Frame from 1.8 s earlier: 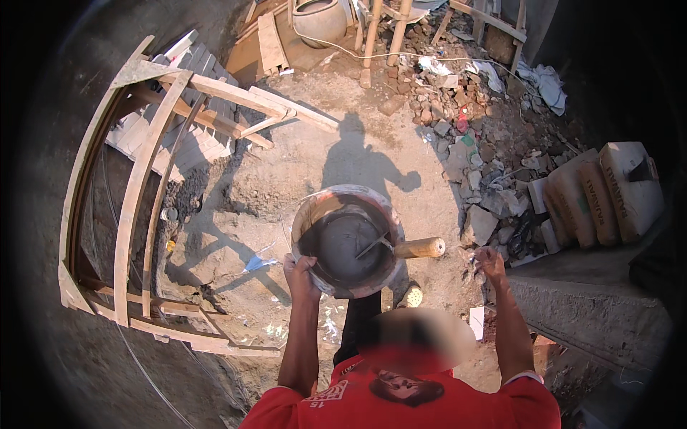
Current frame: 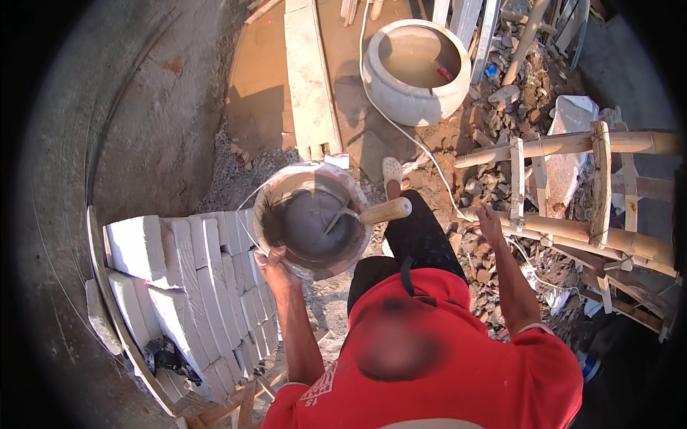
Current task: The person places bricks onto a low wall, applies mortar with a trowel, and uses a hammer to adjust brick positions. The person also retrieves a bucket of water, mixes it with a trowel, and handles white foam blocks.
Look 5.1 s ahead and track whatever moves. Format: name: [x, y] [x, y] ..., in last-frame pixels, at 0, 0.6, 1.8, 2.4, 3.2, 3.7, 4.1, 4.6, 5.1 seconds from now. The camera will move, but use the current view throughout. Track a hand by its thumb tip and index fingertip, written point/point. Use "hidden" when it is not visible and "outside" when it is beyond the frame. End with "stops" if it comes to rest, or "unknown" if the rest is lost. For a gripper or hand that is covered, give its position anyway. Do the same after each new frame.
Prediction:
mortar bucket with wire handle: [312, 220] [309, 119] [331, 93] [333, 73] [333, 91] [333, 74] [331, 79] [324, 82] [294, 100]
trowel with wooden handle: [363, 214] [363, 214] [363, 214] [363, 214] [363, 214] [363, 214] [363, 214] [392, 139] [339, 114]
left hand: [284, 249]/[272, 248] [283, 122]/[277, 118] [310, 101]/[302, 97] [311, 87]/[304, 83] [311, 101]/[305, 97] [314, 90]/[306, 86] [310, 95]/[304, 91] [307, 98]/[295, 98] [292, 123]/[278, 126]
right hand: [478, 206]/[478, 203] [407, 105]/[407, 97] [422, 65]/[422, 68] [369, 35]/[366, 37] [414, 71]/[410, 75] [347, 40]/[345, 50] [390, 36]/[390, 39] [366, 75]/[360, 71] [306, 75]/[303, 78]

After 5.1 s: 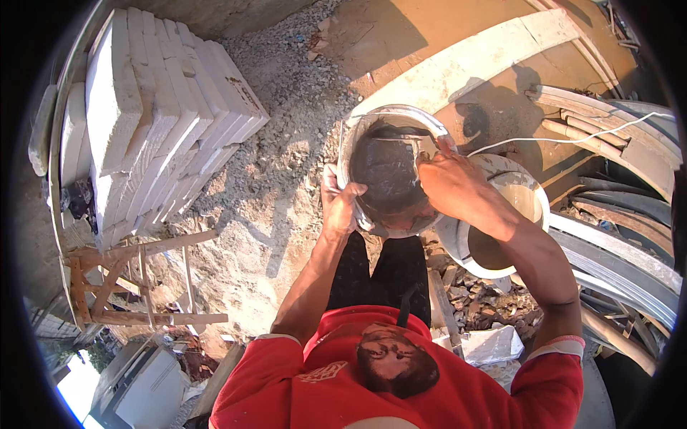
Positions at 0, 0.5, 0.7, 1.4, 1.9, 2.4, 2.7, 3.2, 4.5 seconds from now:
mortar bucket with wire handle: [395, 172] [274, 244] [241, 290] [229, 345] [242, 378] [243, 385] [230, 386] [216, 382] [196, 379]
trowel with wooden handle: [414, 150] [241, 222] [215, 291] [230, 336] [232, 367] [239, 381] [225, 374] [210, 370] [189, 370]
left hand: [361, 186]/[349, 169] [260, 263]/[242, 252] [237, 302]/[220, 292] [241, 357]/[239, 359] [253, 386]/[253, 388] [252, 391]/[254, 394] [238, 391]/[241, 395] [225, 386]/[227, 388] [203, 384]/[204, 385]
right hand: [433, 190]/[431, 174] [260, 248]/[267, 236] [242, 309]/[238, 301] [226, 336]/[222, 329] [224, 369]/[220, 365] [231, 380]/[230, 376] [218, 374]/[216, 372] [204, 371]/[203, 369] [187, 372]/[187, 370]

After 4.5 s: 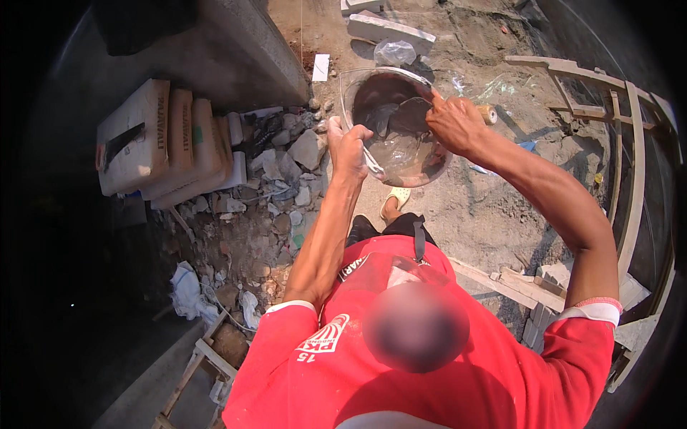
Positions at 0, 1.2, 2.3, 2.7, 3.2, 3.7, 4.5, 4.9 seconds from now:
mortar bucket with wire handle: [397, 127] [416, 55] [406, 59] [402, 56] [403, 55] [403, 54] [410, 58] [409, 60]
trowel with wooden handle: [426, 116] [436, 70] [419, 58] [427, 47] [418, 55] [421, 62] [415, 61] [440, 58]
left hand: [367, 130]/[352, 118] [391, 53]/[379, 45] [381, 57]/[369, 49] [377, 55]/[366, 46] [379, 51]/[367, 43] [380, 51]/[368, 43] [385, 55]/[374, 47] [384, 56]/[372, 48]
right hand: [439, 128]/[440, 126] [454, 68]/[458, 69] [438, 63]/[439, 67] [438, 62]/[441, 66] [437, 60]/[441, 62] [445, 62]/[444, 64] [438, 59]/[441, 64] [467, 55]/[473, 57]

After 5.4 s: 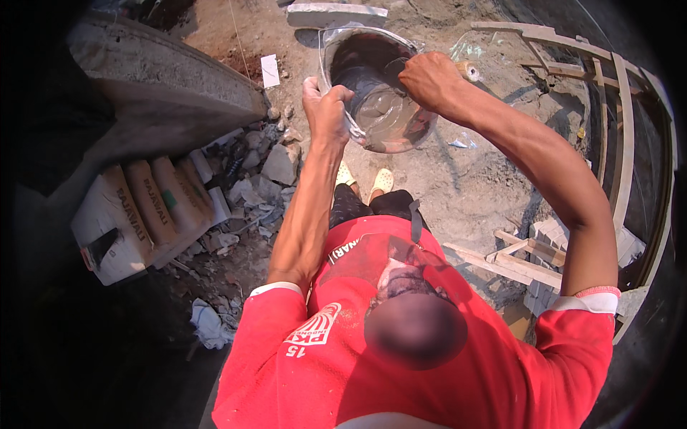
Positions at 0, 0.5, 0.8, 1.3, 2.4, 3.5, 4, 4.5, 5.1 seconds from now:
mortar bucket with wire handle: [380, 89] [376, 89] [371, 91] [368, 85] [391, 22] outside outside outside outside
trowel with wooden handle: [406, 77] [395, 81] [382, 61] [393, 69] [419, 31] outside outside outside outside
left hand: [348, 91]/[332, 81] [344, 88]/[330, 76] [338, 92]/[321, 82] [337, 86]/[322, 75] [364, 23]/[349, 13] outside outside outside outside
right hand: [417, 83]/[419, 82] [412, 92]/[412, 93] [401, 68]/[404, 70] [401, 68]/[405, 65] [435, 30]/[436, 32] outside outside outside unknown

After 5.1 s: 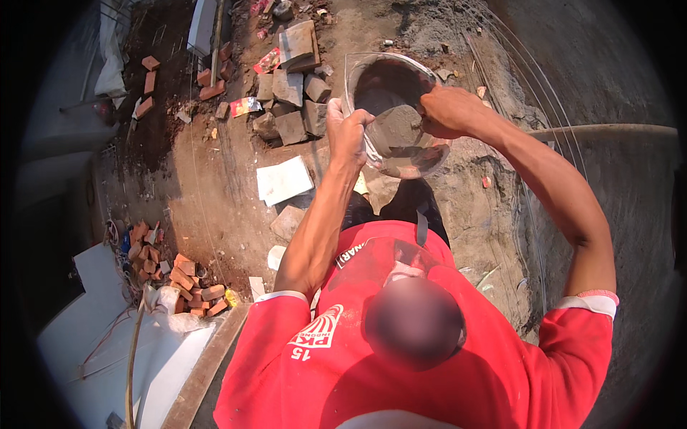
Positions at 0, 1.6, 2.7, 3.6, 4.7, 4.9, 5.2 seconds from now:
mortar bucket with wire handle: [398, 116] [325, 29] [297, 47] outside outside outside outside
trowel with wooden handle: [410, 124] [344, 18] [335, 58] outside outside stops
left hand: [369, 117]/[356, 99] [308, 54]/[292, 52] [289, 71]/[272, 69] outside outside outside outside
right hand: [439, 117]/[442, 117] [356, 16]/[356, 16] [353, 40]/[355, 36] outside outside unknown

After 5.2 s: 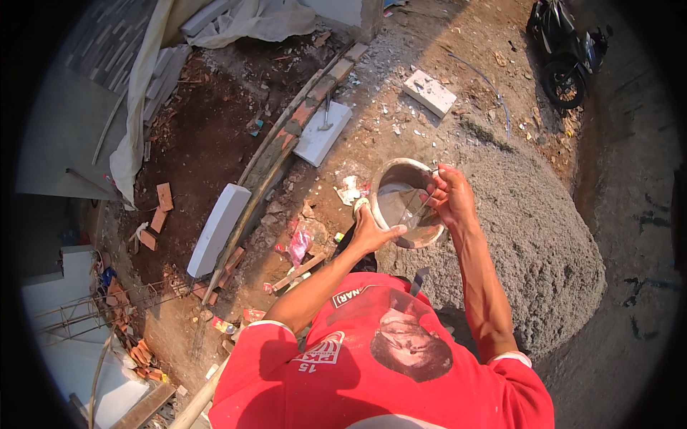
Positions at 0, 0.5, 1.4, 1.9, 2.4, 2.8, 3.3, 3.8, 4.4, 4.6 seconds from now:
mortar bucket with wire handle: [410, 203] [409, 68] [388, 61] stops
pale yellow clog: hidden hidden [323, 80] [323, 80] [323, 80] [323, 80] [323, 80] [323, 80] [304, 90] [308, 89]
left hand: [403, 232]/[370, 205] [318, 173]/[312, 185] [382, 152]/[386, 163] [370, 121]/[376, 130] [376, 136]/[381, 145] [355, 122]/[359, 128] [389, 172]/[393, 175] [370, 157]/[372, 164] [327, 154]/[316, 159] [332, 153]/[322, 157]
right hand: [439, 168]/[438, 162] [426, 52]/[425, 56] [404, 63]/[405, 66] [434, 67]/[435, 71] [411, 55]/[409, 58] [434, 53]/[435, 56] [405, 54]/[403, 57] [399, 40]/[399, 43] [428, 35]/[426, 37] [426, 40]/[424, 43]

